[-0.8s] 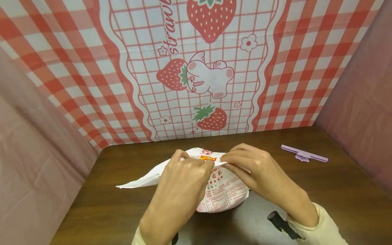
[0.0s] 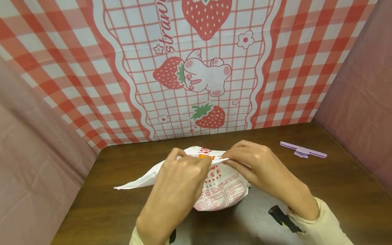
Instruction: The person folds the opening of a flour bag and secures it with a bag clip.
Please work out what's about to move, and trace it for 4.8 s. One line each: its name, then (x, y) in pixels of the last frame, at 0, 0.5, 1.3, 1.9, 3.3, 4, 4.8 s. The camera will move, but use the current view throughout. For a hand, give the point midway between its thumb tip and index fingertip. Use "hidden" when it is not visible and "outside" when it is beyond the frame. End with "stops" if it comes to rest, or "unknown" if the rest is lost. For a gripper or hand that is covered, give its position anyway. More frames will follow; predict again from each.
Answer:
right hand: (227, 163) (229, 162) (235, 162) (239, 161) (246, 160) (247, 160) (251, 160)

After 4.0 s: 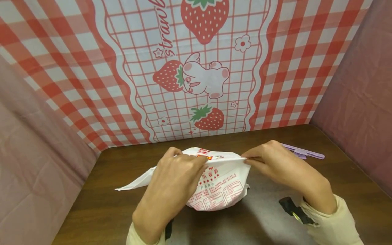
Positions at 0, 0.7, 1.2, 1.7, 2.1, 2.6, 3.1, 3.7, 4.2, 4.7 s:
purple bag clip: (301, 152) (301, 152) (301, 152) (301, 152) (301, 152) (301, 152) (301, 152) (301, 152) (291, 148) (294, 153)
left hand: (207, 167) (204, 168) (192, 165) (193, 164) (193, 166) stops

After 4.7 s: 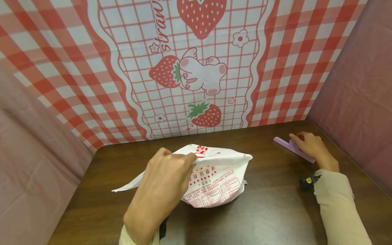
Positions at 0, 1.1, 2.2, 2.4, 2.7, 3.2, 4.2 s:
purple bag clip: (293, 149) (284, 145) (276, 117) (268, 121) (256, 136) (242, 142) (236, 147)
right hand: (296, 136) (284, 142) (277, 126) (276, 132) (269, 145) (257, 150) (247, 151)

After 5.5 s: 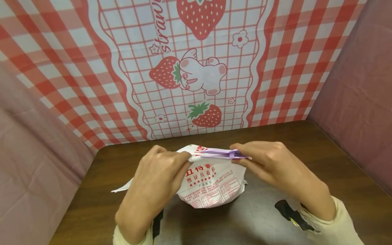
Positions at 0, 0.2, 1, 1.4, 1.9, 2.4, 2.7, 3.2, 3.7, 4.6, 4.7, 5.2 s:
left hand: (193, 163) (193, 164) (194, 160) (194, 158) (196, 159) (198, 160) (199, 159) (197, 154) (197, 145) (228, 188) (223, 193) (202, 206)
right hand: (236, 156) (235, 157) (235, 160) (235, 161) (230, 160) (229, 161) (229, 159) (232, 155) (232, 151) (260, 137) (258, 141) (268, 158)

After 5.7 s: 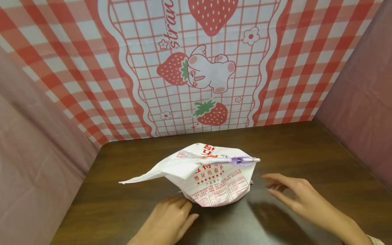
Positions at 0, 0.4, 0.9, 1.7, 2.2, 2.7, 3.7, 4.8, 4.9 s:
white flour bag with red print: (208, 174) (208, 174) (212, 175) (211, 173) (212, 172) (213, 168) (213, 163) (211, 156) (211, 155)
left hand: (199, 211) (194, 197) (204, 195) (203, 195) (203, 194) (204, 192) (205, 185) (204, 174) (204, 172)
right hand: (269, 185) (257, 183) (248, 181) (242, 184) (241, 182) (240, 178) (240, 170) (237, 160) (236, 159)

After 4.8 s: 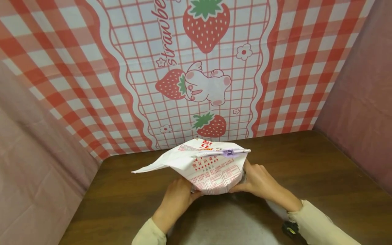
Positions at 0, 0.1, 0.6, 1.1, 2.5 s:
white flour bag with red print: (208, 167) (208, 166) (207, 159) (205, 154) hidden
left hand: (203, 185) (203, 184) (202, 178) (201, 169) unknown
right hand: (235, 170) (235, 169) (233, 163) (231, 156) unknown

